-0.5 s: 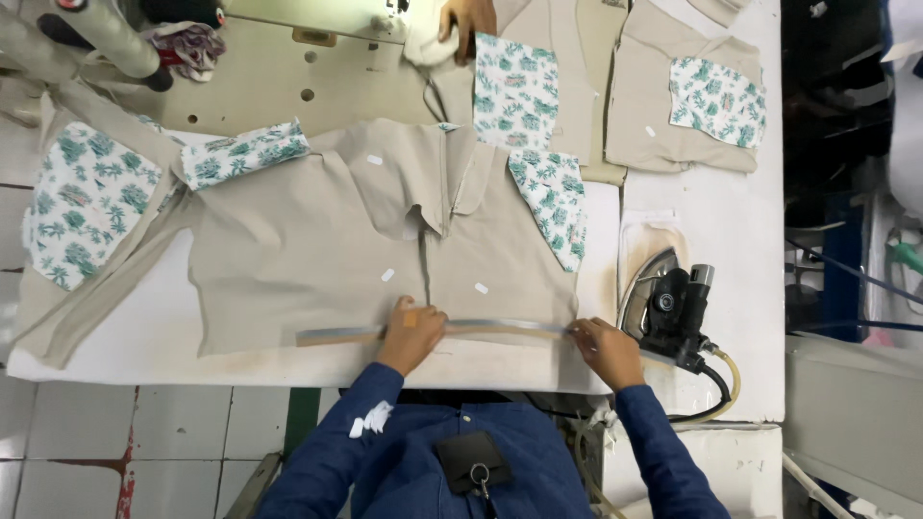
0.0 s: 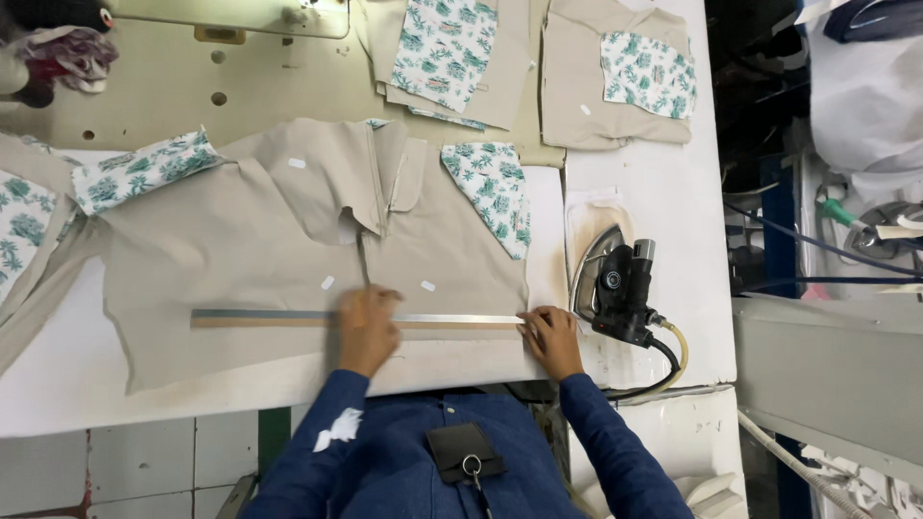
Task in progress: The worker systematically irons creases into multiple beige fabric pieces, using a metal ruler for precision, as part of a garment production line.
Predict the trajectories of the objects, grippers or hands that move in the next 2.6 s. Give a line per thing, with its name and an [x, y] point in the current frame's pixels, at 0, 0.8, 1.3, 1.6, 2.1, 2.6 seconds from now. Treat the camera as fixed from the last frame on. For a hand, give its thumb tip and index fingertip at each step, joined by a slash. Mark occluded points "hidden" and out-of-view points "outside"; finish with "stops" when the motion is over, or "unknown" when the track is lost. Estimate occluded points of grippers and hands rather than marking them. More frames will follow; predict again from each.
long metal ruler: [361, 319] [378, 323] stops
black and silver steam iron: [614, 285] [611, 284] [617, 312] [556, 352] [500, 357] [451, 358]
left hand: [403, 334]/[404, 304] [498, 327]/[501, 329] [502, 327]/[505, 327] [499, 328]/[502, 327] [426, 334]/[415, 332] [373, 353]/[381, 335]
right hand: [524, 330]/[519, 316] [586, 279]/[603, 262] [619, 275]/[620, 298] [538, 361]/[552, 353] [469, 370]/[486, 360] [419, 368]/[437, 357]

